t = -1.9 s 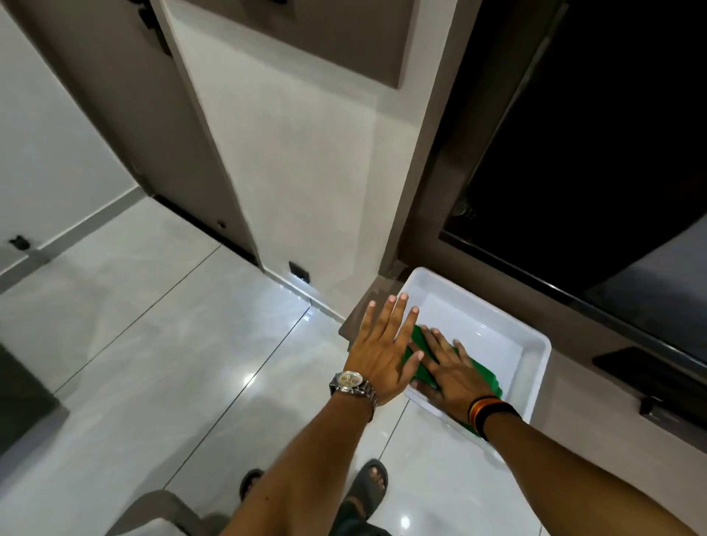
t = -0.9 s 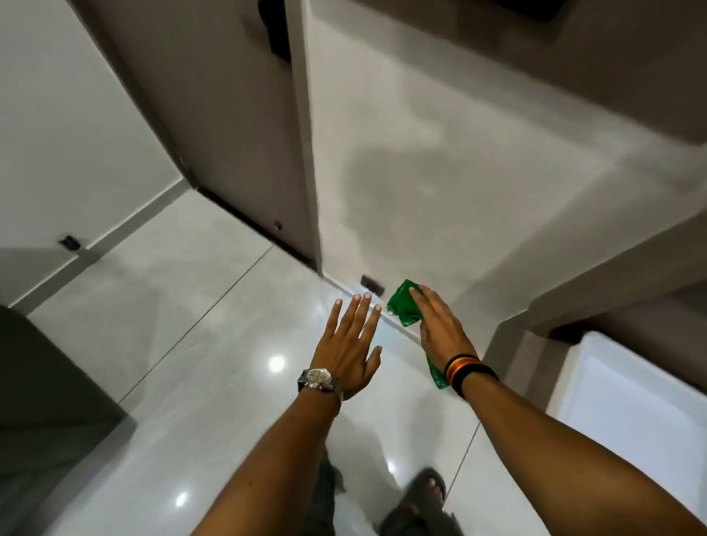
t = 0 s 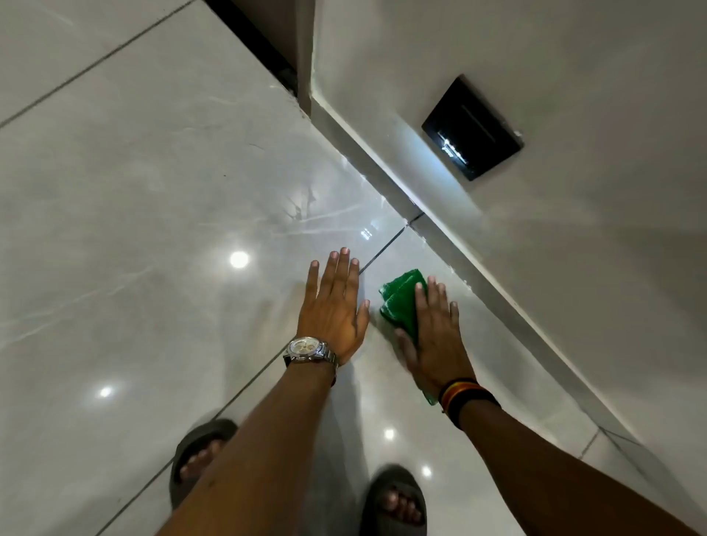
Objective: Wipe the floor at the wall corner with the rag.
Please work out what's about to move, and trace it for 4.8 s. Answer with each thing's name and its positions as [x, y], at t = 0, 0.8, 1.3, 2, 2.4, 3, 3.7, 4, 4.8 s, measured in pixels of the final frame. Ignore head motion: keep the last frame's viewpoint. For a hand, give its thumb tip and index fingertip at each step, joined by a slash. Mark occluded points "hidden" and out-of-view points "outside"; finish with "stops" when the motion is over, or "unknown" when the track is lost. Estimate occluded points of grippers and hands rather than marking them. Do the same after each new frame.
green rag: [411, 315] [413, 296] [386, 242] [337, 207] [376, 232] [396, 248] [385, 236] [447, 303] [430, 284]
left hand: [364, 302]/[352, 263] [324, 249]/[309, 215] [323, 243]/[308, 209] [312, 238]/[296, 207] [312, 238]/[295, 207] [314, 236]/[297, 206] [340, 245]/[314, 219] stops
right hand: [404, 328]/[421, 286] [386, 289]/[384, 259] [365, 228]/[364, 202] [310, 193]/[305, 167] [355, 213]/[354, 189] [363, 233]/[369, 203] [360, 217]/[362, 193] [426, 283]/[427, 259] [412, 269]/[410, 246]

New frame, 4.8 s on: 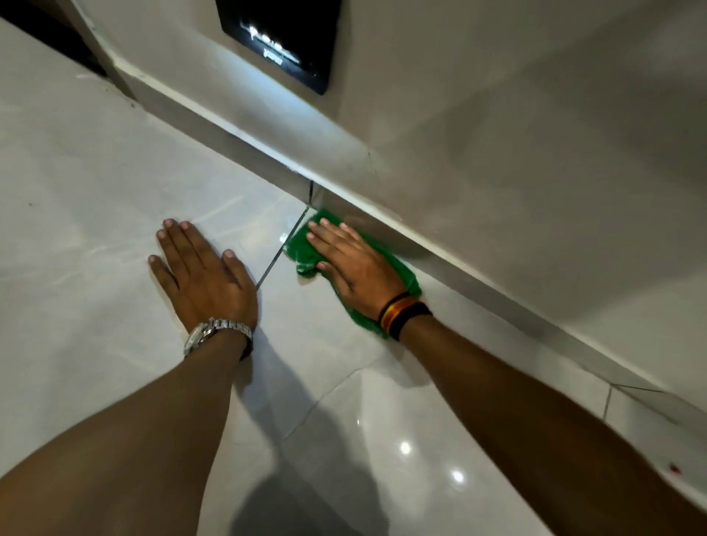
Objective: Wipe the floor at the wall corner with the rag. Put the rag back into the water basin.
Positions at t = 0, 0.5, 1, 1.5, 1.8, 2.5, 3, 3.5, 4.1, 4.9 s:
green rag: [353, 271] [357, 324] [404, 286] [380, 273] [359, 263] [301, 228] [171, 160] [129, 172] hidden hidden
left hand: [221, 255]/[175, 227] [222, 255]/[175, 225] [221, 254]/[174, 224] [221, 255]/[174, 223] [221, 254]/[175, 222] [175, 241]/[136, 209] [170, 240]/[143, 209] [138, 276]/[113, 223] unknown
right hand: [324, 258]/[315, 230] [390, 278]/[380, 264] [369, 293]/[355, 259] [351, 276]/[346, 244] [336, 267]/[329, 233] [273, 233]/[265, 201] [148, 171]/[142, 133] [133, 183]/[91, 145] unknown

